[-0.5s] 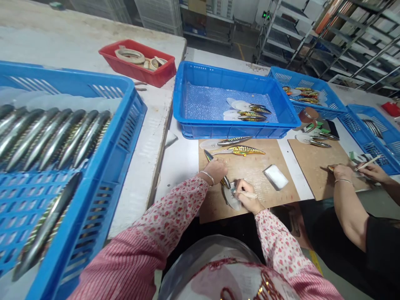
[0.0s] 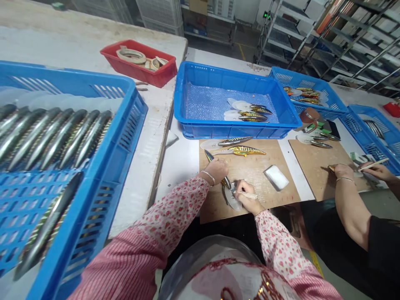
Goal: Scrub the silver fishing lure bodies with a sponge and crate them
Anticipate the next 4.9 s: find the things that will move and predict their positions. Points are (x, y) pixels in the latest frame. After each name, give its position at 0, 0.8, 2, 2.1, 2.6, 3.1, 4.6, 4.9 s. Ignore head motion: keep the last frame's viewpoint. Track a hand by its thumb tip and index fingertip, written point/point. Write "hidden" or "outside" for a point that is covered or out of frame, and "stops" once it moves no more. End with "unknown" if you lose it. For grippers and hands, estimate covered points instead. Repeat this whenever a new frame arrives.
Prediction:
dark-backed gold fishing lure with clear lip: (220, 173) (211, 179) (212, 195) (212, 194) (213, 193) (212, 194) (217, 195) (219, 196)
small scraper knife with cream handle: (248, 195) (262, 192) (238, 201) (239, 202) (238, 200) (239, 200) (245, 204) (240, 206)
left hand: (222, 173)/(222, 174) (216, 180)/(217, 180) (219, 197)/(217, 192) (219, 197)/(217, 192) (219, 197)/(216, 191) (218, 197)/(216, 191) (224, 197)/(220, 192) (223, 199)/(219, 193)
right hand: (236, 193)/(240, 195) (250, 186)/(251, 187) (234, 197)/(236, 197) (234, 198)/(237, 197) (234, 197)/(236, 196) (234, 197)/(236, 197) (240, 197)/(241, 199) (236, 198)/(238, 202)

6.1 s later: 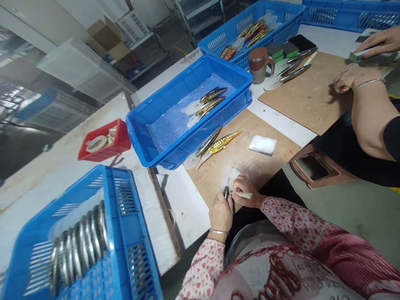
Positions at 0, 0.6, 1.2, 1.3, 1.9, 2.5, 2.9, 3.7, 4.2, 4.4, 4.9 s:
dark-backed gold fishing lure with clear lip: (226, 195) (225, 196) (223, 196) (223, 196) (224, 196) (213, 195) (210, 182) (213, 180) (214, 180) (213, 180) (211, 193)
small scraper knife with cream handle: (243, 194) (243, 196) (241, 193) (244, 188) (243, 190) (249, 183) (240, 186) (236, 188) (237, 190) (237, 190) (254, 168)
left hand: (229, 196)/(224, 195) (229, 196)/(224, 194) (228, 194)/(224, 190) (228, 194)/(225, 190) (229, 195)/(224, 191) (219, 196)/(221, 189) (213, 186)/(220, 183) (219, 180)/(222, 182) (220, 180)/(221, 182) (220, 180)/(222, 182) (215, 192)/(218, 187)
right hand: (236, 193)/(238, 194) (234, 194)/(238, 195) (232, 191)/(236, 193) (233, 190)/(237, 191) (233, 192)/(237, 193) (238, 183)/(240, 183) (232, 186)/(234, 187) (230, 191)/(232, 190) (229, 191)/(231, 191) (230, 191)/(232, 192) (256, 158)/(248, 154)

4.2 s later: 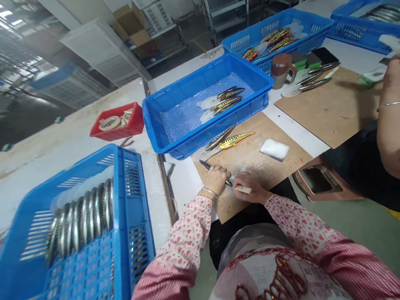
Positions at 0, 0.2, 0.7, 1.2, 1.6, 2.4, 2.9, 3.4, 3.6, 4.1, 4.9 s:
dark-backed gold fishing lure with clear lip: (220, 176) (219, 176) (216, 188) (221, 190) stops
white and green sponge block: (274, 149) (274, 149) (274, 149) (251, 166) (243, 172) (243, 172) (232, 176) (252, 170) (231, 171) (247, 170) (252, 169)
small scraper knife with cream handle: (243, 189) (244, 190) (262, 170) hidden hidden hidden hidden hidden hidden hidden hidden
left hand: (226, 177)/(227, 179) (227, 177)/(227, 179) (220, 188)/(224, 184) (224, 191)/(226, 186) (226, 188)/(227, 186) stops
right hand: (235, 189)/(237, 189) (236, 189)/(238, 190) (266, 161)/(259, 156) (255, 174)/(249, 163) (242, 178)/(240, 170) (238, 179)/(237, 171) (238, 179)/(236, 171) (245, 176)/(243, 168) (239, 179)/(237, 169) (239, 179)/(239, 168) (246, 178)/(245, 168)

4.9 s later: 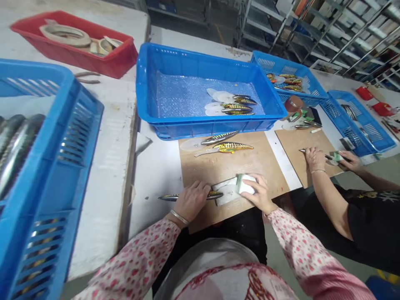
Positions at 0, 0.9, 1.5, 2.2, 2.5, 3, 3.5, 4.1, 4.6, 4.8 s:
dark-backed gold fishing lure with clear lip: (200, 196) (218, 199) (220, 198) (219, 198) stops
white and green sponge block: (245, 184) (242, 177) (241, 173) (243, 172) (242, 172) (233, 194) (242, 171) (236, 185) (241, 173) (236, 186)
left hand: (207, 193)/(207, 192) (222, 202)/(217, 199) stops

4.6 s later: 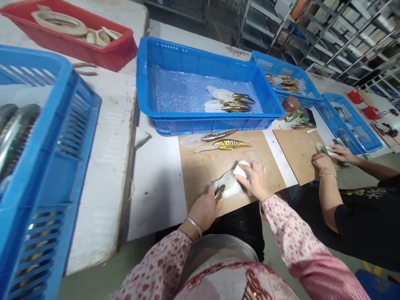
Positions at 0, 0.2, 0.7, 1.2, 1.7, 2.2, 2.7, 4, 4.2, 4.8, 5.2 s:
dark-backed gold fishing lure with clear lip: (217, 196) (217, 196) (214, 194) (209, 199) (220, 202) (222, 200) (222, 199) (214, 191) (213, 191) (213, 191) (211, 188)
white and green sponge block: (241, 170) (235, 183) (248, 166) (242, 168) (237, 189) (248, 174) (239, 197) (254, 175) (231, 173) (245, 174) (232, 180)
left hand: (222, 198)/(217, 196) (221, 198)/(217, 195) (219, 197)/(217, 193) (217, 198)/(214, 191) (222, 207)/(223, 196) (221, 208)/(222, 196) (222, 208)/(222, 196) (208, 191)/(213, 187) (209, 190)/(213, 187) (208, 191)/(212, 187) (212, 189)/(213, 186)
right hand: (234, 183)/(237, 172) (233, 188)/(234, 176) (242, 174)/(245, 165) (240, 173)/(243, 163) (233, 191)/(237, 180) (240, 189)/(243, 178) (240, 194)/(241, 181) (241, 182)/(239, 172) (231, 183)/(230, 171) (235, 184)/(235, 173) (234, 192)/(232, 179)

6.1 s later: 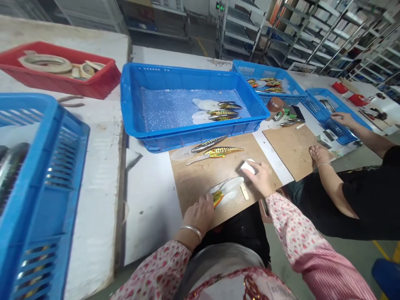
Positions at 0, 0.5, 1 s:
white and green sponge block: (248, 167) (254, 165) (240, 162)

